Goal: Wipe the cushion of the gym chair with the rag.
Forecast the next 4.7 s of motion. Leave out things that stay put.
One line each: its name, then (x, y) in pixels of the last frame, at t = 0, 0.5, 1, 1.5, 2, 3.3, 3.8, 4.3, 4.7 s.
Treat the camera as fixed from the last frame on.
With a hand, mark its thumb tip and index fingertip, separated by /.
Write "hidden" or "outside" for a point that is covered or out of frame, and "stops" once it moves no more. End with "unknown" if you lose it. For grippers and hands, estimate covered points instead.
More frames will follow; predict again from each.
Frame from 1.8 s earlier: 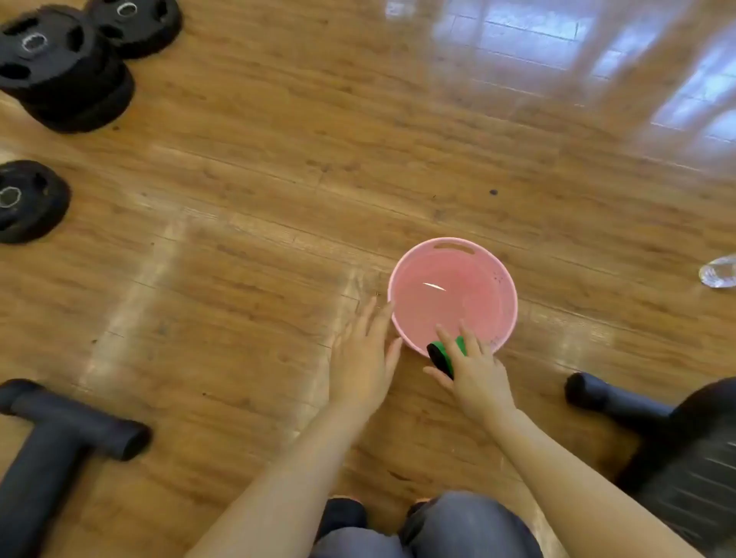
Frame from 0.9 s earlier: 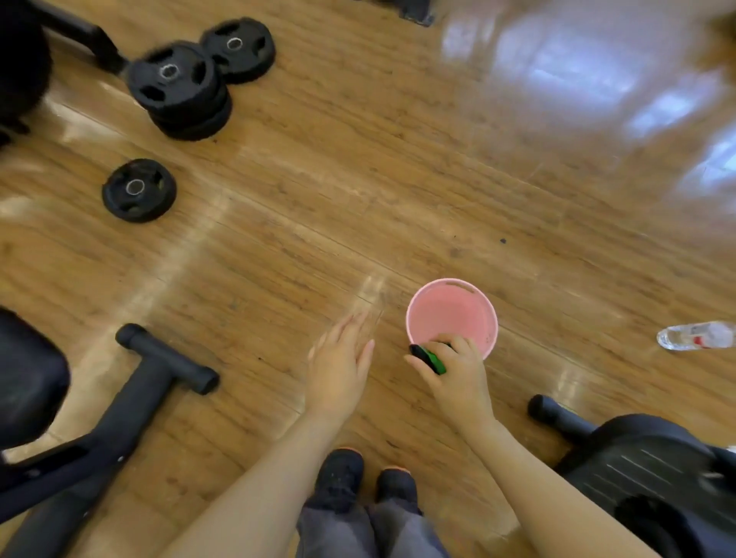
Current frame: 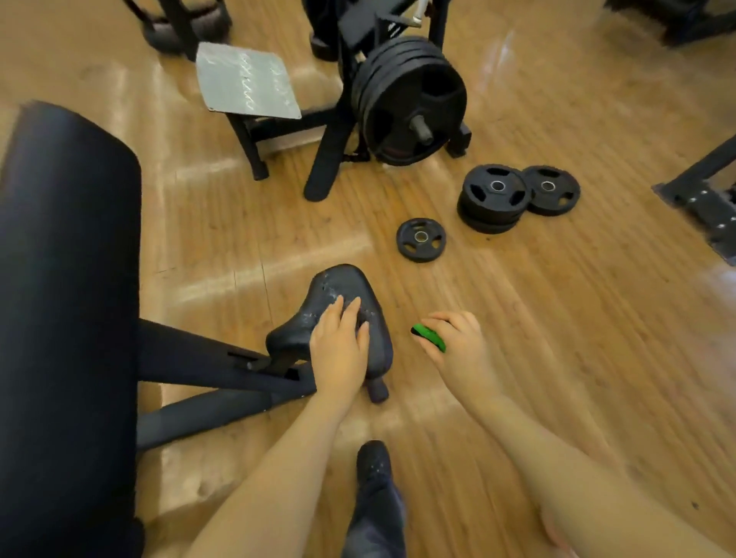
green and black rag: (429, 337) (367, 279) (355, 273) (332, 280) (335, 277) (320, 276) (345, 279) (320, 277) (345, 287)
left hand: (363, 322)/(353, 298) (316, 295)/(303, 281) (323, 305)/(309, 301) stops
right hand: (418, 341)/(425, 328) (357, 286)/(361, 275) (350, 282)/(350, 273) (326, 289)/(325, 283) (337, 284)/(332, 277) (323, 279)/(317, 274) (348, 285)/(343, 280) (325, 283)/(319, 275) (348, 294)/(343, 288)

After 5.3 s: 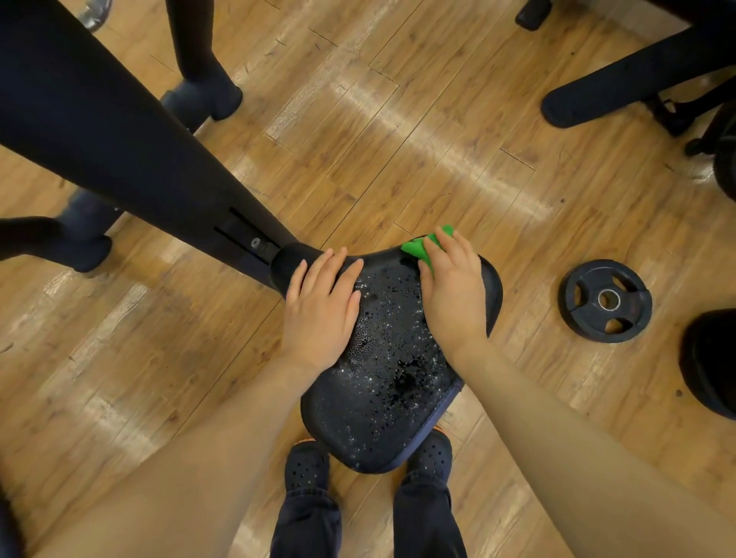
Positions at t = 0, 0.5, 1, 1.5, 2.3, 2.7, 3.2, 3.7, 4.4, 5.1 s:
green and black rag: (425, 246) (439, 306) (406, 257) (407, 283) (410, 329) (424, 281) (411, 338) (347, 260) (379, 289) (303, 270)
left hand: (353, 288)/(352, 263) (352, 287)/(353, 262) (353, 288)/(355, 263) (353, 288)/(354, 262) (353, 289)/(354, 261) (352, 291)/(352, 262) (339, 318)/(327, 282) (350, 337)/(328, 305) (352, 338)/(326, 303) (346, 340)/(308, 336)
right hand: (423, 263)/(430, 242) (426, 321)/(436, 299) (400, 275)/(405, 257) (402, 297)/(406, 279) (405, 345)/(407, 322) (420, 299)/(424, 277) (407, 355)/(408, 329) (354, 266)/(350, 244) (385, 312)/(375, 281) (320, 276)/(300, 254)

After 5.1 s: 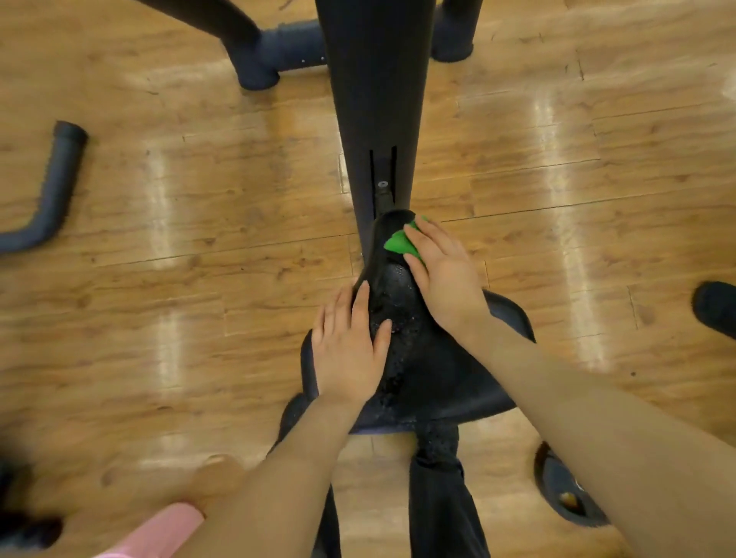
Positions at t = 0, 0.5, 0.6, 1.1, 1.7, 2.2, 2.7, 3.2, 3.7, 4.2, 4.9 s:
green and black rag: (404, 242) (396, 239) (410, 259) (391, 232) (413, 281) (378, 232) (398, 301) (382, 278) (404, 329) (392, 308) (375, 363)
left hand: (384, 318)/(360, 288) (384, 319)/(361, 285) (384, 319)/(361, 284) (384, 318)/(361, 285) (383, 318)/(362, 286) (343, 332)/(338, 310) (342, 334)/(337, 311) (343, 333)/(337, 310) (367, 329)/(357, 292) (410, 326)/(393, 289) (401, 387)/(394, 348)
right hand: (411, 257)/(412, 228) (400, 251)/(402, 220) (414, 277)/(417, 244) (396, 240)/(396, 210) (413, 301)/(416, 267) (379, 248)/(383, 227) (397, 322)/(396, 293) (384, 297)/(384, 269) (456, 309)/(458, 282) (457, 315)/(459, 290) (437, 321)/(431, 293)

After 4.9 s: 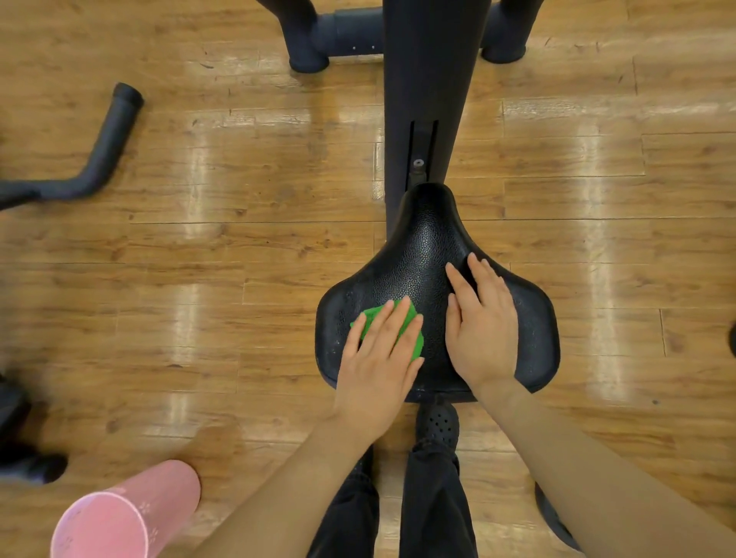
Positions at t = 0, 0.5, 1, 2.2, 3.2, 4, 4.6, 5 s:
green and black rag: (389, 329) (393, 280) (395, 268) (364, 298) (355, 330) (365, 336) (394, 374) (362, 353)
left hand: (412, 355)/(411, 316) (412, 297)/(403, 257) (405, 282)/(398, 244) (370, 316)/(375, 281) (368, 350)/(363, 311) (388, 354)/(384, 316) (418, 398)/(412, 357) (388, 362)/(367, 335)
right hand: (457, 294)/(454, 266) (458, 295)/(455, 264) (455, 295)/(455, 264) (437, 295)/(455, 265) (433, 319)/(441, 286) (432, 318)/(440, 287) (459, 326)/(460, 293) (469, 329)/(472, 294)

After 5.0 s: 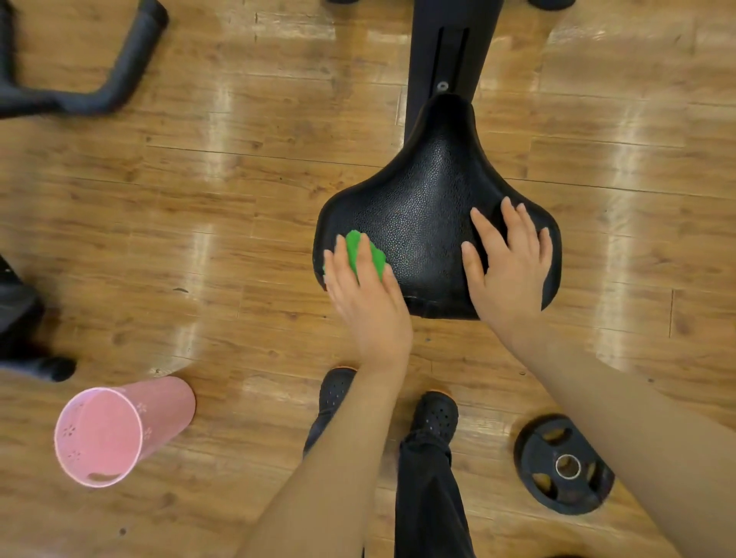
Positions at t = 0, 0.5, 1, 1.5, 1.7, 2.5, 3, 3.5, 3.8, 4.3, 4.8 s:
green and black rag: (359, 257) (335, 232) (325, 249) (407, 117) (422, 111) (388, 162) (334, 208) (315, 235) (328, 278) (419, 195) (407, 209)
left hand: (384, 266)/(366, 241) (350, 233)/(330, 213) (339, 254)/(319, 226) (411, 114)/(404, 96) (424, 117)/(423, 95) (391, 163)/(399, 142) (338, 220)/(342, 196) (316, 237)/(311, 216) (346, 282)/(317, 262) (431, 218)/(428, 179) (360, 215)/(355, 198)
right hand: (469, 241)/(478, 210) (470, 241)/(479, 213) (447, 202)/(458, 170) (433, 189)/(456, 156) (435, 186)/(459, 155) (434, 186)/(457, 156) (434, 185)/(457, 153) (421, 222)/(434, 188) (422, 225)/(433, 193) (486, 239)/(491, 211) (389, 227)/(412, 191)

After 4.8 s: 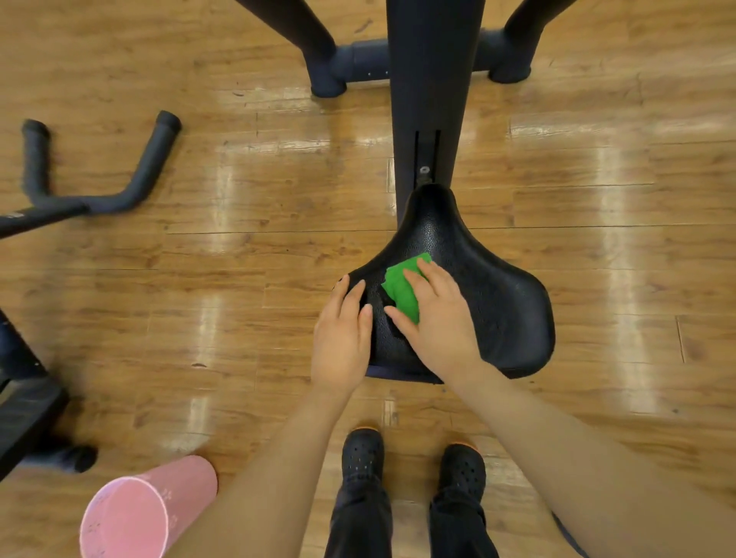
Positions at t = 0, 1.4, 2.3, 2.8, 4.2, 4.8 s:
green and black rag: (407, 289) (456, 201) (504, 258) (541, 291) (546, 348) (413, 380)
left hand: (367, 302)/(360, 282) (440, 242)/(423, 215) (441, 242)/(426, 213) (438, 241)/(425, 211) (487, 299)/(506, 280) (487, 297)/(507, 279)
right hand: (393, 307)/(409, 272) (449, 195)/(450, 186) (496, 252)/(487, 255) (536, 287)/(539, 269) (551, 340)/(569, 341) (407, 369)/(442, 387)

